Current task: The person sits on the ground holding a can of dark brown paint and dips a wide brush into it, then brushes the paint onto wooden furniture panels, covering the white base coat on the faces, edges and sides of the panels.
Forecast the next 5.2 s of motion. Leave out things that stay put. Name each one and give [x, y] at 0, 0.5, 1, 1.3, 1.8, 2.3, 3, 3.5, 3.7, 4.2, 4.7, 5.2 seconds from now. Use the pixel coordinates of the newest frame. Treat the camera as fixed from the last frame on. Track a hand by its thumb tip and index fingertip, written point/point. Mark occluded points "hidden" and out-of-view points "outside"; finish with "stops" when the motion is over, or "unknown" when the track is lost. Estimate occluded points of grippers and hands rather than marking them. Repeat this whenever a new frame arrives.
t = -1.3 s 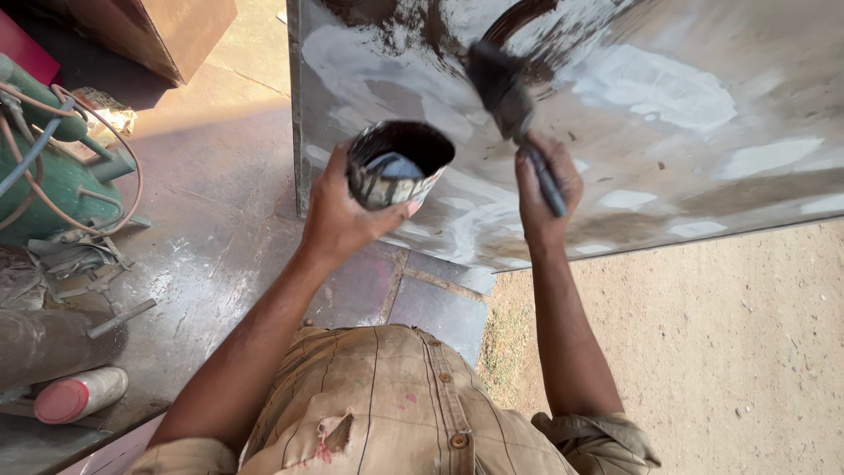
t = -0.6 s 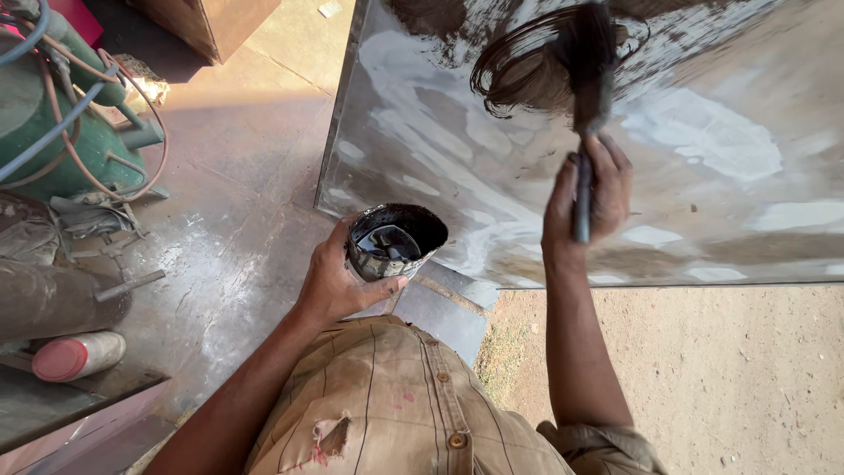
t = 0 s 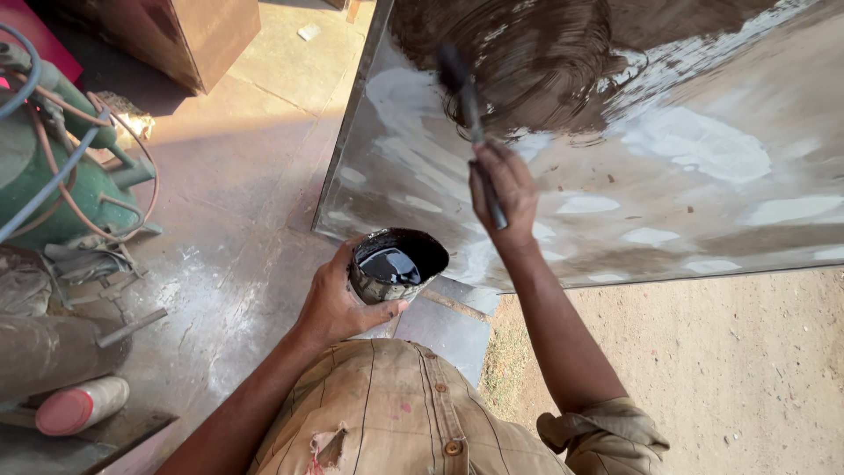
open can of dark brown paint: [396, 265] [367, 252] [336, 239] [328, 235] [344, 238] [343, 234] [344, 238] [378, 257] [391, 258] [402, 268] [399, 283] [374, 290]
wide paintbrush with gray handle: [473, 129] [454, 143] [416, 174] [443, 145] [400, 150] [402, 153] [406, 179] [468, 170] [481, 144] [580, 74] [546, 114] [443, 209]
left hand: [402, 303]/[375, 236] [369, 293]/[351, 223] [338, 278]/[316, 211] [333, 275]/[311, 208] [345, 277]/[329, 209] [349, 273]/[328, 206] [353, 273]/[321, 209] [387, 291]/[354, 228] [400, 295]/[368, 230] [414, 303]/[381, 240] [412, 321]/[374, 257] [389, 328]/[345, 266]
right hand: [484, 167]/[488, 150] [464, 178]/[463, 163] [438, 199]/[438, 185] [437, 186]/[441, 175] [413, 184]/[413, 169] [401, 173]/[402, 158] [407, 199]/[407, 184] [476, 188]/[478, 172] [482, 184]/[485, 169] [576, 104]/[583, 78] [548, 138]/[549, 118] [445, 220]/[440, 208]

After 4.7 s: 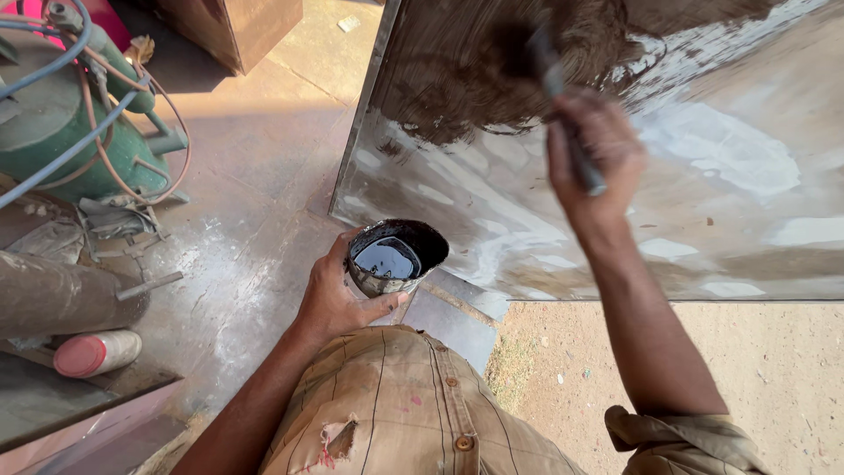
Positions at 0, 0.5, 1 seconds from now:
open can of dark brown paint: [394, 259] [368, 262] [346, 249]
wide paintbrush with gray handle: [555, 95] [451, 194] [448, 161]
left hand: [402, 297]/[373, 230] [378, 301]/[343, 236] [355, 290]/[320, 225]
right hand: [556, 120]/[558, 98] [451, 206]/[448, 193] [442, 190]/[440, 183]

